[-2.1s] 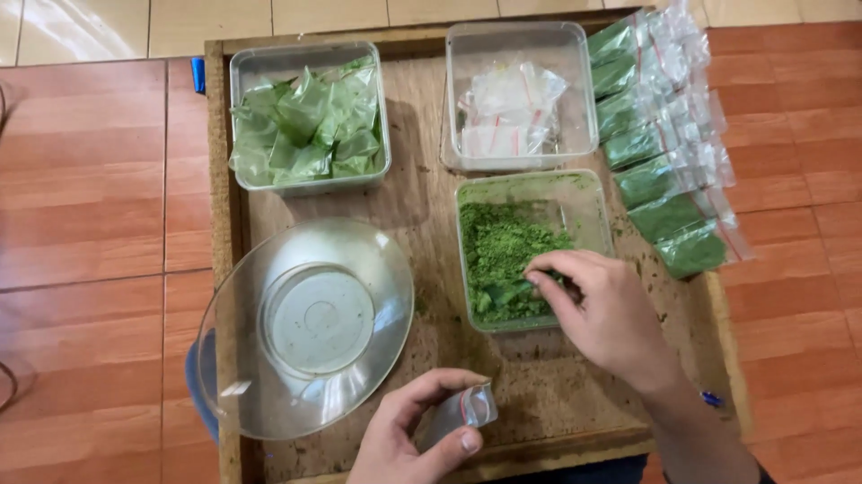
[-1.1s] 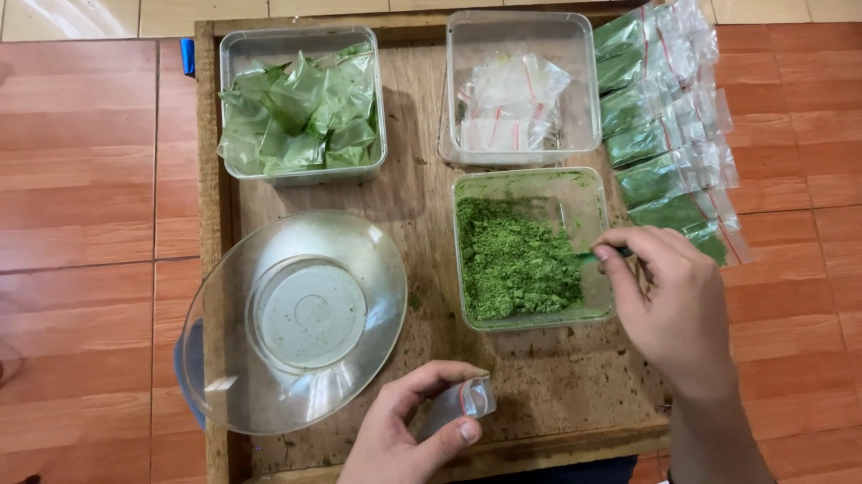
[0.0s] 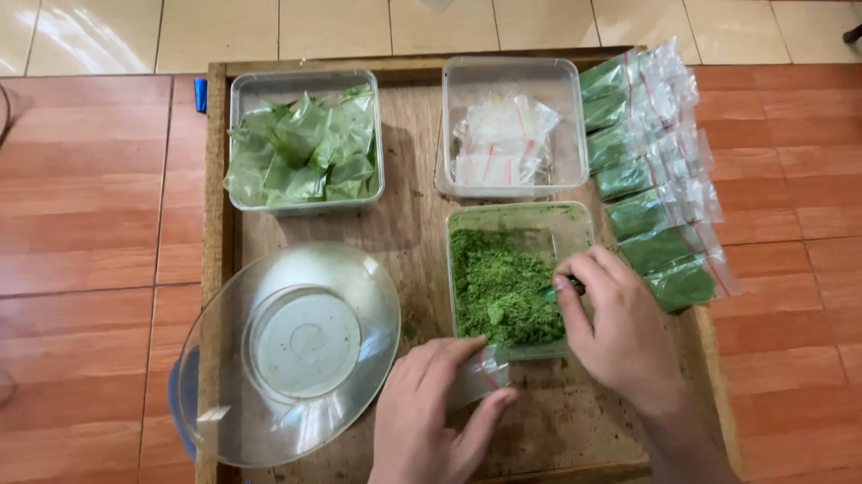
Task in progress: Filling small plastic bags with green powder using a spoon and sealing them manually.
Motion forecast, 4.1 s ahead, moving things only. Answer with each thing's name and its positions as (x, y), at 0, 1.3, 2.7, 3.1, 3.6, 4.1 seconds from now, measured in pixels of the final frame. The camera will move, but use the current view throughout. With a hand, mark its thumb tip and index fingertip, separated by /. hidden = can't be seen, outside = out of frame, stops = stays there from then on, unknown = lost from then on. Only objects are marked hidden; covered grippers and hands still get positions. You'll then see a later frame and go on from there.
green plastic spoon: (552, 289) (600, 306) (556, 326) (575, 317) (629, 291) (618, 287)
small clear zip bag with red stripe: (477, 375) (537, 319) (481, 316) (490, 327) (520, 323) (549, 316)
left hand: (515, 392)/(482, 344) (579, 333)/(540, 286) (496, 329)/(487, 296) (513, 342)/(497, 301) (556, 342)/(518, 291) (589, 334)/(552, 284)
right hand: (557, 279)/(556, 286) (602, 305)/(596, 299) (560, 324)/(556, 312) (592, 315)/(580, 307) (655, 281)/(649, 270) (604, 293)/(594, 281)

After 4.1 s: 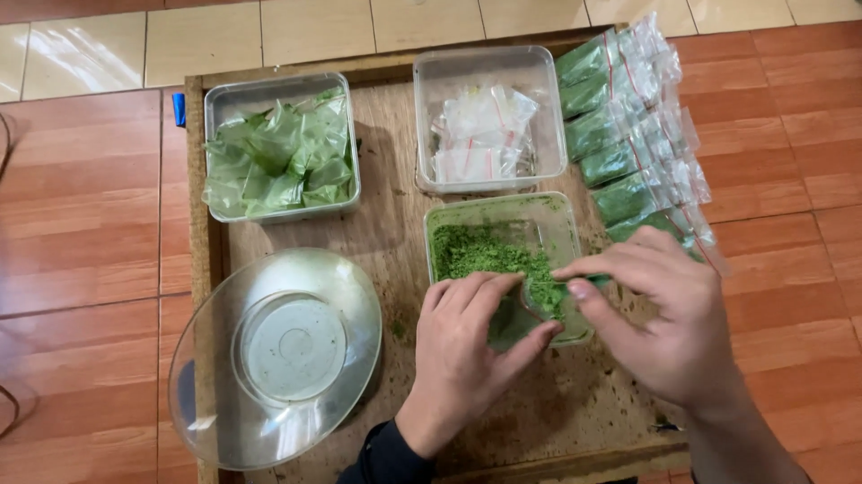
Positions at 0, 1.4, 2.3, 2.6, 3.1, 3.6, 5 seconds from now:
green plastic spoon: (582, 281) (535, 309) (589, 283) (595, 274) (554, 304) (557, 301) (541, 297)
small clear zip bag with red stripe: (520, 312) (461, 296) (482, 308) (494, 307) (502, 313) (482, 325) (488, 306)
left hand: (559, 328)/(522, 279) (480, 312)/(464, 274) (513, 332)/(479, 278) (527, 321)/(491, 275) (542, 322)/(508, 276) (510, 349)/(473, 291) (481, 304)/(474, 273)
right hand: (568, 287)/(559, 276) (544, 308)/(542, 295) (616, 277)/(606, 266) (625, 265)/(615, 252) (563, 312)/(568, 301) (574, 309)/(572, 293) (510, 311)/(505, 263)

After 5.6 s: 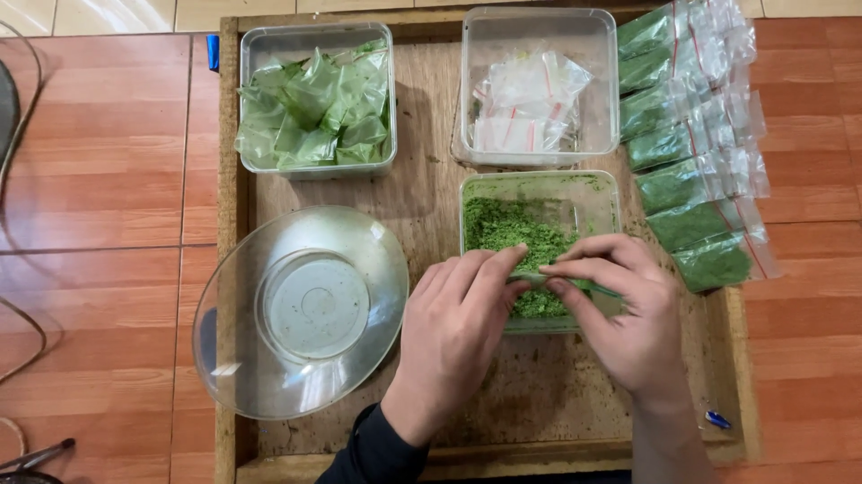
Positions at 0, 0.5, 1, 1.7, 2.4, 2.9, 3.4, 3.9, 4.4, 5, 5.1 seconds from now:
small clear zip bag with red stripe: (528, 282) (528, 285) (528, 291) (542, 312) (554, 307) (555, 314) (555, 313) (558, 310) (555, 305) (564, 314) (561, 318)
left hand: (525, 281)/(519, 247) (522, 283)/(520, 255) (528, 306)/(509, 282) (563, 340)/(552, 313) (547, 331)/(538, 323) (553, 336)/(548, 327) (548, 333)/(540, 320) (541, 332)/(532, 313) (526, 313)/(527, 296) (549, 324)/(541, 319) (553, 330)/(544, 320)
right hand: (548, 280)/(545, 266) (547, 283)/(545, 257) (583, 284)/(584, 244) (575, 298)/(574, 291) (549, 312)/(549, 297) (580, 336)/(559, 279) (554, 332)/(562, 326) (566, 318)/(570, 304) (567, 310)/(562, 298) (573, 314)/(563, 303) (564, 314)/(559, 313)

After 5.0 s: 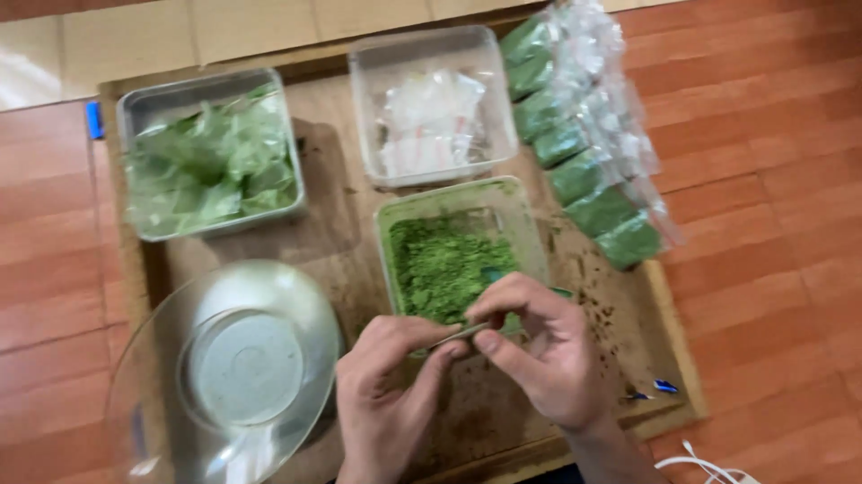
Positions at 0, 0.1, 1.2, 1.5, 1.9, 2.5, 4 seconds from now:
small clear zip bag with red stripe: (455, 337) (450, 343) (633, 239) (620, 227) (617, 230) hidden (603, 238)
left hand: (464, 342)/(456, 339) (469, 347)/(458, 339) (437, 375)/(438, 398) (438, 349)/(439, 338) (444, 354)/(423, 376) (454, 355)/(437, 359) (456, 363)/(436, 370)
right hand: (481, 329)/(473, 318) (474, 329)/(472, 329) (659, 256)/(666, 225) (648, 241)/(659, 218) (656, 228)/(663, 219) (418, 158)/(417, 136) (440, 113)/(444, 123)

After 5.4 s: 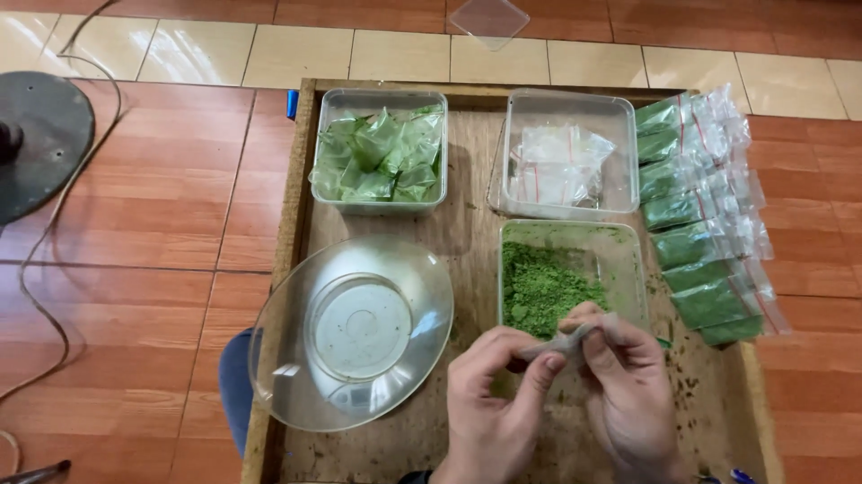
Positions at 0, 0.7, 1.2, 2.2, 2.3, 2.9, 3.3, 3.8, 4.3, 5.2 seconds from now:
small clear zip bag with red stripe: (566, 346) (573, 386) (611, 400) (554, 379) (552, 377) (557, 420) (542, 376) (556, 367) (551, 380) (579, 374)
left hand: (560, 352)/(555, 357) (578, 435)/(591, 419) (598, 400)/(606, 399) (548, 375)/(543, 363) (545, 374)/(540, 357) (558, 434)/(565, 344) (578, 409)/(556, 342) (558, 371)/(555, 323) (553, 415)/(518, 336) (590, 379)/(576, 345)
right hand: (592, 336)/(571, 330) (566, 387)/(592, 409) (582, 420)/(571, 358) (568, 378)/(568, 365) (567, 378)/(576, 360) (571, 397)/(565, 376) (607, 405)/(600, 383) (566, 388)/(567, 379) (595, 386)/(589, 381) (588, 394)/(585, 389)

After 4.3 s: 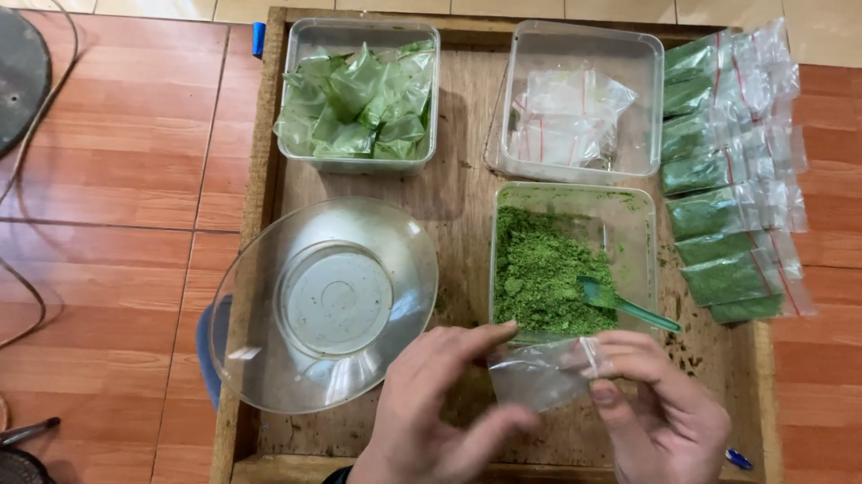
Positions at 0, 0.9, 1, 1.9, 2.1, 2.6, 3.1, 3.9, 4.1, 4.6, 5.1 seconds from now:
green plastic spoon: (624, 305) (624, 305) (624, 305) (621, 319) (634, 295) (552, 271) (638, 283) (557, 280) (562, 280) (551, 286) (618, 263)
small clear zip bag with red stripe: (544, 372) (577, 368) (568, 367) (507, 382) (508, 384) (505, 387) (518, 383) (512, 385) (512, 386) (506, 392) (558, 341)
left hand: (543, 424)/(507, 326) (589, 381)/(575, 336) (585, 381)/(565, 337) (534, 405)/(511, 346) (535, 414)/(515, 350) (529, 415)/(513, 353) (544, 409)/(525, 349) (540, 408)/(515, 348) (540, 411)/(516, 349) (534, 418)/(509, 355) (577, 354)/(557, 309)
right hand: (594, 382)/(587, 374) (586, 390)/(582, 381) (585, 402)/(577, 375) (637, 339)/(649, 326) (650, 303)/(656, 299) (583, 289)/(563, 275) (658, 284)/(651, 272) (566, 277)/(557, 266) (571, 273)/(563, 269) (552, 283)/(544, 275) (636, 254)/(627, 258)

